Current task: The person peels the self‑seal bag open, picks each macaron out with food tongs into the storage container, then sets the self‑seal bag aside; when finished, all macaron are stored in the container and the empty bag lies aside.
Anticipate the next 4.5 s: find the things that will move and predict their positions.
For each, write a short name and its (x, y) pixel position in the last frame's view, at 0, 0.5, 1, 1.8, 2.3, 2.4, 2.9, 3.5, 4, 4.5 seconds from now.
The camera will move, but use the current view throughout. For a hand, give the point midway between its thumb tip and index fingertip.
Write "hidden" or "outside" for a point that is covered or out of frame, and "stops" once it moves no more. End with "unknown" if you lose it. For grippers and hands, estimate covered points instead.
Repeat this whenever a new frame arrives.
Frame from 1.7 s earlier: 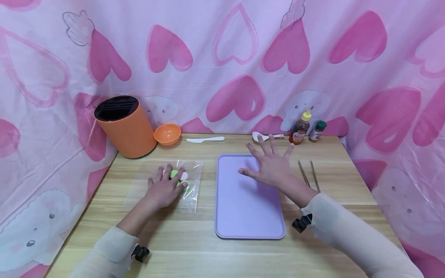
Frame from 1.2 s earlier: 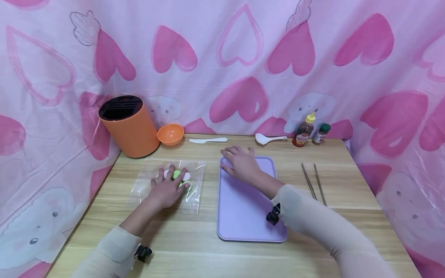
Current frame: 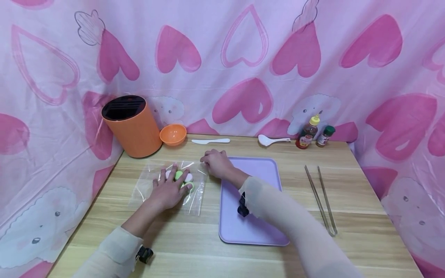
right hand: (202, 164) (205, 161) (204, 164) (209, 165) (211, 166) (212, 165) (206, 166) (204, 171) (209, 171) (203, 177)

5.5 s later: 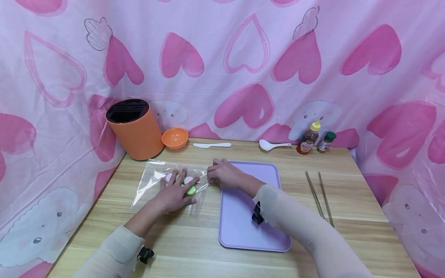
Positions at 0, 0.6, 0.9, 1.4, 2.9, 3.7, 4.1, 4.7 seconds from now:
right hand: (209, 184) (203, 192) (204, 193) (205, 196) (202, 206) (203, 212) (207, 214) (208, 202)

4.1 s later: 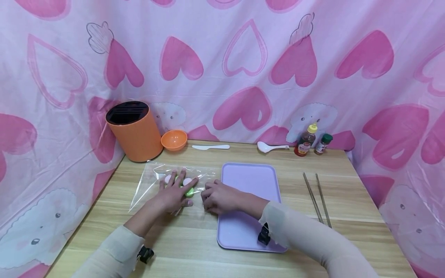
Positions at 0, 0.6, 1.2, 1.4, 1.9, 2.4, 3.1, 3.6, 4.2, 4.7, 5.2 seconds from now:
left hand: (195, 191) (195, 191) (182, 184) (175, 184) (170, 184) stops
right hand: (206, 214) (206, 203) (207, 200) (207, 200) (207, 200) (208, 198) (244, 185) (277, 184) (307, 193) (316, 198) (319, 202)

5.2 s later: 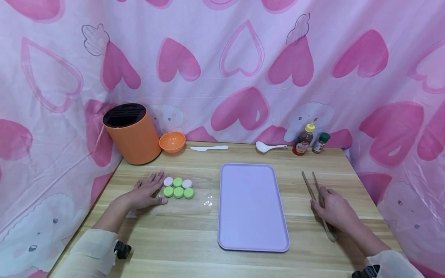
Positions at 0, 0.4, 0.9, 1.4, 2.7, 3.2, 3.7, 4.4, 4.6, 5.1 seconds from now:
metal food tongs: (319, 205) (312, 194) (282, 183) (264, 183) (223, 190) (220, 190) (226, 187) (252, 181) (257, 180) (260, 180)
green macaron: (189, 193) (189, 193) (189, 193) (189, 193) (189, 193) (189, 193) (196, 188) (221, 178) (226, 176) (228, 175)
right hand: (318, 200) (309, 194) (284, 187) (263, 187) (223, 194) (219, 194) (226, 191) (251, 183) (255, 182) (258, 182)

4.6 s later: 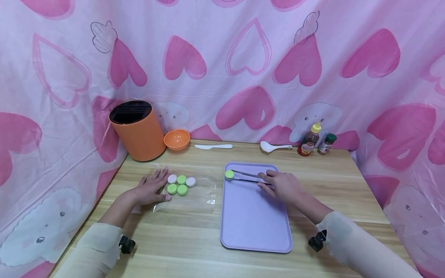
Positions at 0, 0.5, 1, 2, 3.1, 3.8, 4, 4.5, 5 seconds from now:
metal food tongs: (261, 180) (264, 180) (264, 179) (227, 183) (222, 182) (231, 180) (239, 180) (263, 178) (274, 179)
pale pink macaron: (191, 181) (191, 181) (191, 181) (191, 181) (190, 181) (199, 179) (207, 178) (230, 171) (242, 172)
right hand: (259, 182) (261, 182) (262, 182) (227, 186) (220, 184) (230, 183) (238, 183) (262, 180) (273, 182)

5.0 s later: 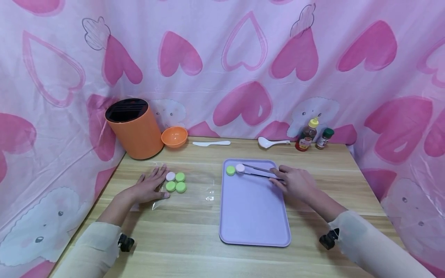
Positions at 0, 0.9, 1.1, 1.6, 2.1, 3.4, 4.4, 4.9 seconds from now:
metal food tongs: (272, 175) (272, 177) (272, 175) (257, 176) (236, 181) (213, 184) (228, 178) (252, 175)
green macaron: (181, 187) (181, 187) (181, 187) (181, 187) (181, 187) (180, 187) (195, 179) (219, 170)
right hand: (271, 178) (271, 180) (271, 178) (255, 179) (235, 184) (211, 187) (227, 182) (251, 177)

